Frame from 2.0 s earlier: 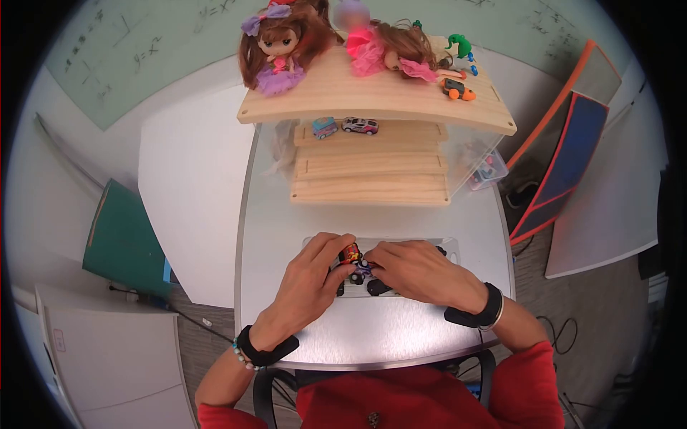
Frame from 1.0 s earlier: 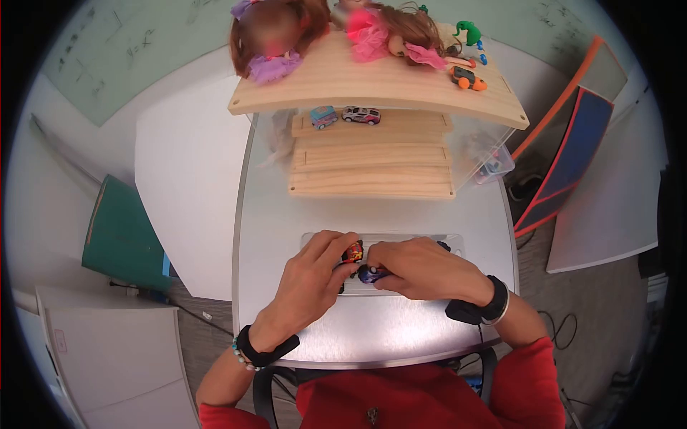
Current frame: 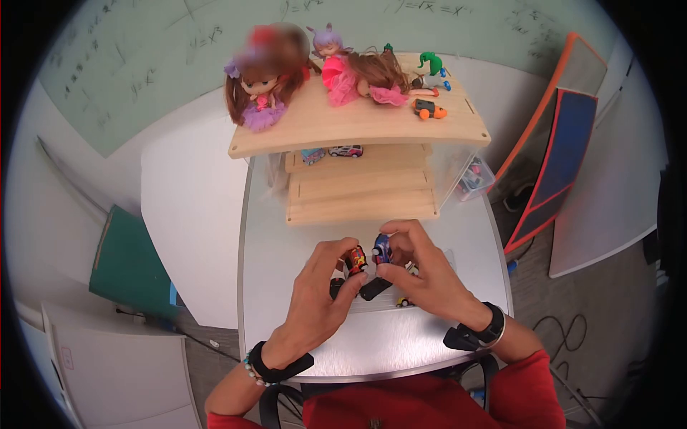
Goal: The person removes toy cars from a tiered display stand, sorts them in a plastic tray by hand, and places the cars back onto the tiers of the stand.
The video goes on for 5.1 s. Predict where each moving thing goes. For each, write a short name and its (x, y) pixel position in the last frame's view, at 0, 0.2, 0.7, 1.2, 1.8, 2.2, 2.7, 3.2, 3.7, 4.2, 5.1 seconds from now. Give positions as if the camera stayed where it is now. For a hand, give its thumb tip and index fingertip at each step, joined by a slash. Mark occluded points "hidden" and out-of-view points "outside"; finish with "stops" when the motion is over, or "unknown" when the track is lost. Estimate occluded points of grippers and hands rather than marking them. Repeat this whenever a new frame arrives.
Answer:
red and orange toy car: (355, 260) (368, 221) hidden hidden hidden (377, 154) stops
dark blue and purple toy car: (382, 249) (419, 207) (434, 202) (428, 197) hidden hidden hidden (415, 150) stops
green multicoloured toy car: hidden (354, 279) (354, 279) (354, 279) hidden hidden hidden hidden (342, 284) (371, 295) (386, 295)
gold toy car: (376, 287) (376, 287) (376, 287) (376, 287) (376, 287) (376, 287) (376, 287) (363, 291) (357, 291) (388, 275) (422, 241)
left hand: (361, 277)/(355, 242) (371, 239)/(366, 202) (380, 171)/(380, 160) (364, 169)/(374, 157) (350, 276)/(361, 253) (345, 277)/(355, 255) (342, 277)/(354, 256) (335, 286)/(348, 274) (340, 301)/(331, 282) (358, 308)/(365, 287) (366, 300)/(376, 288)
right hand: (377, 269)/(383, 231) (415, 233)/(421, 197) (434, 219)/(437, 189) (429, 213)/(434, 180) (419, 175)/(413, 156) (421, 155)/(415, 139) (421, 154)/(412, 137) (388, 291)/(371, 278) (374, 291)/(362, 280) (397, 280)/(396, 269) (431, 233)/(433, 224)

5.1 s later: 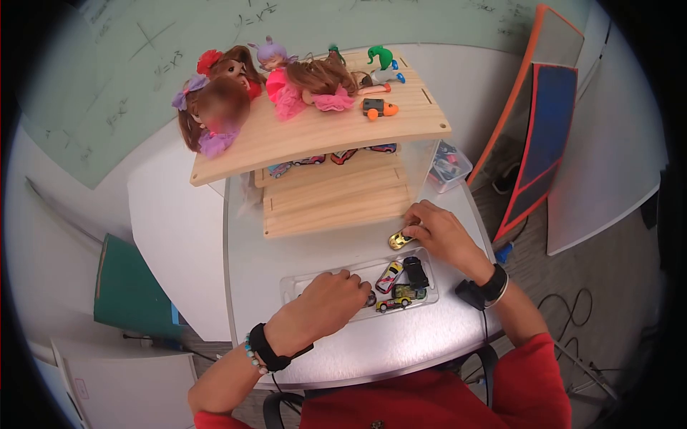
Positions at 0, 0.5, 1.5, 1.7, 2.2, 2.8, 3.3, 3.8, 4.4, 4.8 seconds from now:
green multicoloured toy car: (367, 298) (358, 295) (283, 196) stops
gold toy car: (401, 239) (404, 238) (320, 192) (316, 194) (310, 192) (315, 189) stops
red, white and blue toy car: (322, 307) (322, 307) (322, 307) (322, 307) (322, 307) (330, 305) (341, 313) (313, 290) (310, 280) (303, 258)
white, yellow and red toy car: (389, 277) (389, 277) (389, 277) (389, 277) (389, 277) hidden hidden (370, 291) (384, 249) (404, 225)
left hand: (348, 305)/(357, 292) (341, 310)/(346, 291) (269, 223)/(270, 196) (267, 225)/(272, 187) (267, 226)/(272, 191) (318, 320)/(335, 303) (324, 311)/(335, 303) (319, 303)/(322, 272) (307, 293)/(310, 262) (301, 271)/(298, 248)
right hand: (407, 230)/(409, 221) (415, 247)/(408, 229) (333, 193)/(323, 175) (340, 193)/(323, 179) (337, 193)/(309, 172) (396, 295)/(385, 287) (396, 290)/(387, 282) (376, 300)/(361, 281) (376, 260)/(374, 225) (397, 226)/(408, 216)

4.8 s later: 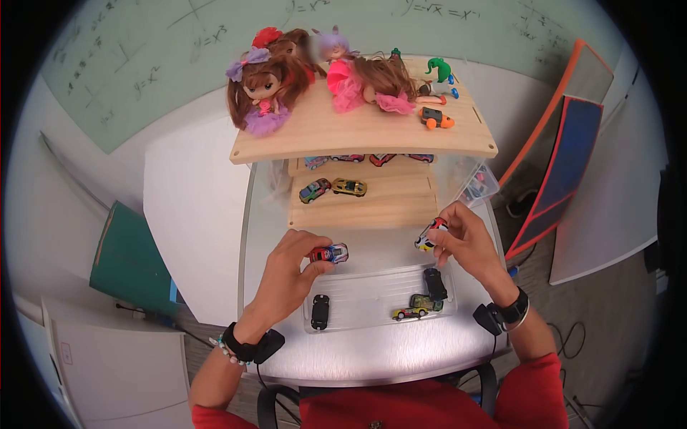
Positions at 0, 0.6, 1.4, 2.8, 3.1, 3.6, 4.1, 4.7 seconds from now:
red, white and blue toy car: (330, 254) (336, 260) (336, 261) (390, 185) stops
white, yellow and red toy car: (430, 235) (420, 248) (422, 266) (430, 249) (431, 250) (444, 220) (415, 175) (414, 174)
left hand: (327, 267)/(329, 244) (322, 258)/(346, 249) (340, 276)/(340, 247) (385, 198)/(408, 175) (379, 205)/(392, 186) (352, 312)/(358, 291) stops
right hand: (428, 235)/(438, 227) (418, 245)/(429, 241) (432, 275)/(427, 258) (435, 261)/(438, 243) (436, 262)/(439, 243) (446, 236)/(454, 212) (433, 201)/(427, 175) (431, 201)/(422, 175)

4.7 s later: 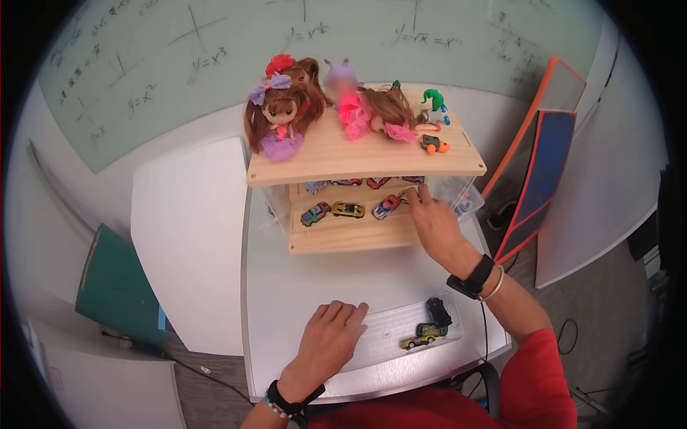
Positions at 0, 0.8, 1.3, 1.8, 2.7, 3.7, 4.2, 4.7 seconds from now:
yellow toy car: (418, 342) (418, 342) (418, 341) (380, 286) (331, 279) (328, 234) (323, 235) (322, 235)
light blue toy car: (438, 312) (433, 310) (430, 308) (419, 266) (416, 262) (352, 239) (352, 238) (358, 238)
left hand: (362, 329)/(364, 308) (410, 349)/(416, 333) (396, 341)/(410, 328) (364, 295)/(374, 278) (327, 290)/(327, 273) (317, 252)/(322, 231) (310, 251)/(313, 238) (300, 261)/(307, 247)
right hand: (425, 219)/(416, 195) (446, 330)/(438, 320) (446, 327)/(436, 314) (431, 269)/(430, 258) (424, 275)/(419, 254) (374, 245)/(363, 234) (377, 244)/(366, 233) (403, 253)/(394, 241)

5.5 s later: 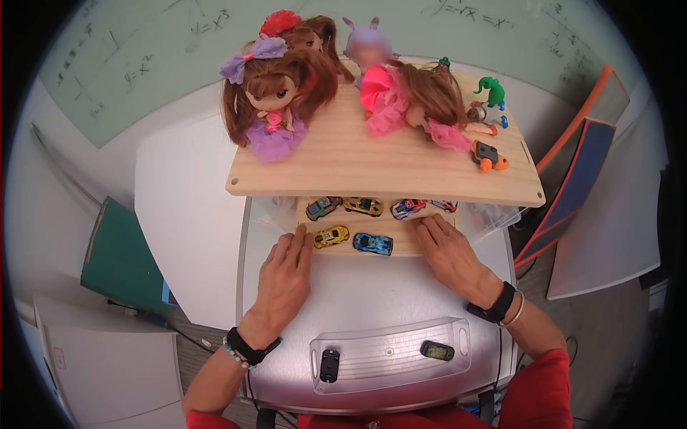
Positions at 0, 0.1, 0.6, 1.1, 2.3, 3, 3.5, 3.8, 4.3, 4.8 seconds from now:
white and black toy car: (330, 365) (330, 365) (330, 365) (333, 367) (350, 352) (358, 318) (387, 325) (381, 322) (378, 298) (403, 269)
dark green toy car: (437, 351) (437, 351) (437, 351) (437, 351) (433, 341) (422, 337) (422, 329) (431, 326) (447, 290) (443, 293)
left hand: (298, 266)/(306, 233) (296, 266)/(309, 230) (296, 267)/(310, 239) (318, 385)/(342, 373) (356, 371)/(354, 357) (352, 344)/(360, 331) (388, 363)/(395, 346) (385, 355)/(388, 320) (382, 307)/(400, 288) (414, 284)/(429, 259)
right hand: (429, 247)/(420, 230) (427, 246)/(419, 229) (429, 246)/(419, 228) (453, 351)/(448, 342) (440, 364)/(428, 334) (426, 363)/(422, 317) (405, 356)/(403, 327) (415, 355)/(419, 326) (451, 293)/(456, 279) (453, 303)/(453, 283)

